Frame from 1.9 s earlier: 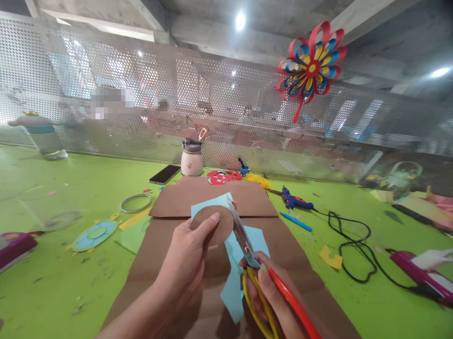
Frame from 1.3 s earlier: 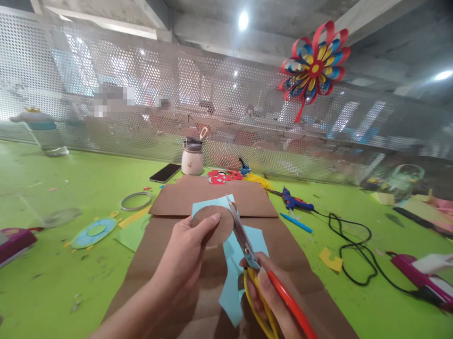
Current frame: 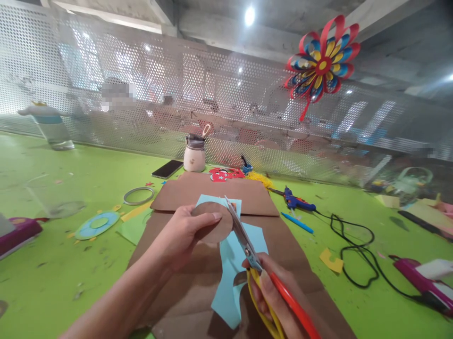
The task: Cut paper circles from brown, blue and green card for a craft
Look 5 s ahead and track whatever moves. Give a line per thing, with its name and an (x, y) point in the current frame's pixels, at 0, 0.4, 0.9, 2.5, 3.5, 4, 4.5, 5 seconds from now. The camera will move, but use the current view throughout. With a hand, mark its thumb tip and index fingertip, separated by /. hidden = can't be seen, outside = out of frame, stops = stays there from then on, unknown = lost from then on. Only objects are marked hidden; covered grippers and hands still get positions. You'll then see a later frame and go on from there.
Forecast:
brown card circle: (214, 222) (213, 222) (215, 223) (213, 227) (211, 231) (209, 232) (210, 229) (210, 233)
light blue card sheet: (234, 259) (233, 260) (234, 260) (231, 264) (227, 267) stops
left hand: (225, 214)/(227, 216) (224, 214)/(227, 220) (224, 214)/(226, 220) (223, 213)/(228, 214) (225, 218)/(226, 225) (224, 220)/(225, 227) (226, 216)/(219, 215) (225, 219)/(222, 217)
right hand: (260, 269)/(245, 274) (261, 277)/(244, 273) (261, 271)/(244, 273) (255, 291)/(245, 273) (257, 276)/(239, 269) (260, 287)/(246, 272) (255, 278)/(244, 282) (254, 278)/(244, 282)

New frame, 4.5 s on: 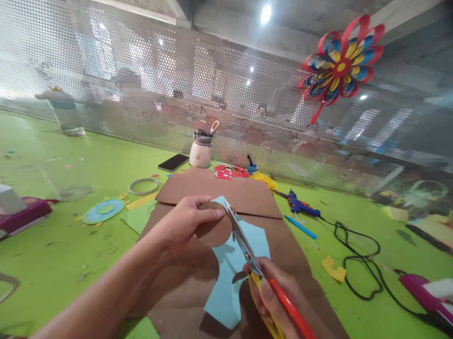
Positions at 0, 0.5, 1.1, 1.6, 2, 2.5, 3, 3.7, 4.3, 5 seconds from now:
brown card circle: (214, 224) (214, 228) (214, 226) (218, 230) (219, 230) (220, 231) (221, 232) (220, 232) (218, 233) (217, 235)
left hand: (231, 213)/(224, 211) (230, 216)/(227, 214) (228, 211)/(228, 213) (232, 214)/(231, 215) (233, 213)/(231, 215) (234, 214)/(233, 215) (235, 214)/(234, 214) (234, 215)/(234, 214) (236, 217)/(235, 215) (233, 221)/(233, 218)
right hand: (257, 277)/(244, 280) (256, 277)/(244, 280) (256, 275)/(245, 282) (258, 274)/(243, 274) (261, 273)/(242, 269) (261, 272)/(244, 271) (263, 272)/(243, 272) (263, 275)/(243, 272) (261, 276)/(244, 279) (265, 279)/(245, 281)

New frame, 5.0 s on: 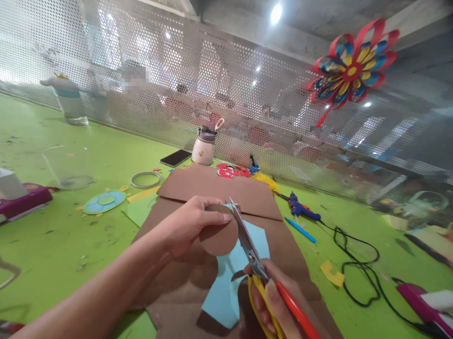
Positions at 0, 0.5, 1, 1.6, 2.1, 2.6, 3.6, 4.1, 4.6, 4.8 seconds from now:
scissors with red and yellow handles: (258, 269) (259, 268) (259, 267) (259, 267) (258, 266) (259, 268) (260, 265) (274, 262) (292, 293) (278, 248)
brown card circle: (219, 233) (219, 229) (220, 231) (220, 232) (222, 233) (219, 235) (217, 230) (201, 199) (198, 196) (196, 196)
light blue card sheet: (231, 268) (232, 267) (235, 266) (232, 268) (229, 268) (228, 269) (284, 244) (268, 220) (256, 240) (252, 249)
left hand: (237, 219)/(236, 216) (234, 213)/(229, 215) (237, 214)/(233, 216) (238, 215)/(234, 216) (239, 215)/(233, 217) (239, 217)/(235, 217) (238, 213)/(232, 214) (212, 187)/(207, 181) (205, 183)/(201, 180) (204, 184)/(198, 178)
right hand: (267, 280)/(245, 280) (267, 278)/(248, 280) (268, 278)/(247, 276) (268, 277)/(243, 276) (262, 272)/(243, 271) (265, 278)/(246, 279) (262, 277)/(245, 271) (269, 271)/(259, 244) (292, 316)/(270, 278) (271, 256)/(264, 237)

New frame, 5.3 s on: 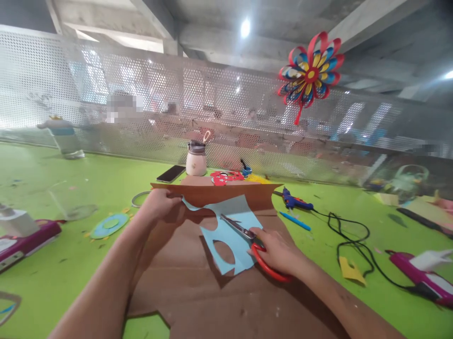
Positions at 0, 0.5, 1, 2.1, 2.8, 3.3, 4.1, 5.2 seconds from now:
brown card circle: (176, 210) (159, 200) (212, 223) (206, 226) (219, 225) (214, 229) (219, 236) (214, 234)
left hand: (184, 200)/(181, 201) (171, 188)/(169, 189) (224, 212)/(220, 217) (215, 217)/(214, 221) (226, 213)/(230, 213) (223, 215)/(220, 219) (218, 227)/(224, 226) (221, 221)/(223, 219)
right hand: (252, 250)/(250, 235) (251, 250)/(249, 236) (253, 250)/(250, 234) (263, 245)/(256, 233) (260, 241)/(254, 241) (252, 180)/(253, 183) (222, 175)/(223, 172) (240, 181)/(240, 184)

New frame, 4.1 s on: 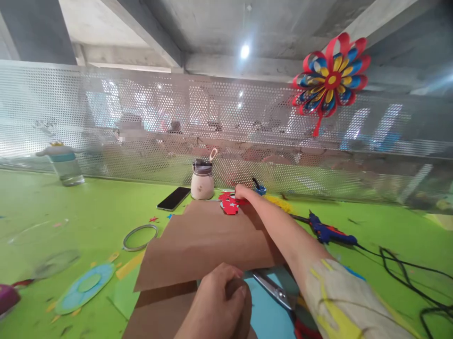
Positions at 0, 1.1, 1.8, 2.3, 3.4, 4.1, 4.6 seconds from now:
scissors with red and yellow handles: (289, 302) (289, 302) (289, 302) (289, 302) (291, 293) (301, 299) (374, 337)
brown card circle: (241, 306) (234, 306) (232, 295) (216, 271) (226, 274) (219, 266) (216, 266)
black-rimmed white disc: hidden (267, 227) (273, 302) (244, 280) (239, 296) stops
left hand: (238, 291)/(246, 285) (243, 282)/(245, 274) (246, 274)/(242, 273) (224, 254)/(229, 248) (230, 259)/(228, 257) (224, 253)/(222, 248) (222, 251)/(218, 246)
right hand: (233, 196)/(235, 192) (263, 214)/(263, 217) (267, 270)/(268, 272) (244, 260)/(245, 258) outside/(293, 294) outside/(310, 312) outside/(348, 331)

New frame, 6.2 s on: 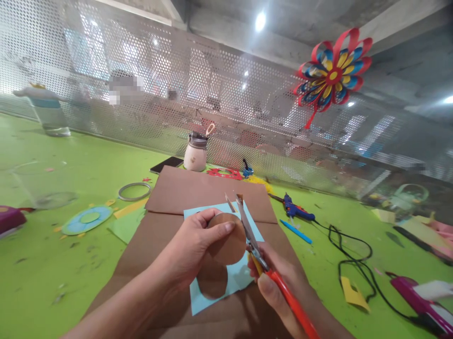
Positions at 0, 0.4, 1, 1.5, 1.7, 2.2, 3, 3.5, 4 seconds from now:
scissors with red and yellow handles: (260, 260) (259, 261) (260, 261) (261, 264) (261, 266) stops
brown card circle: (227, 239) (227, 240) (227, 242) (224, 243) (223, 242) (220, 242) (221, 245) stops
right hand: (258, 275)/(245, 254) (258, 276)/(245, 254) (258, 276)/(244, 254) (258, 277)/(245, 260) (259, 278)/(246, 262) (258, 279)/(246, 265) stops

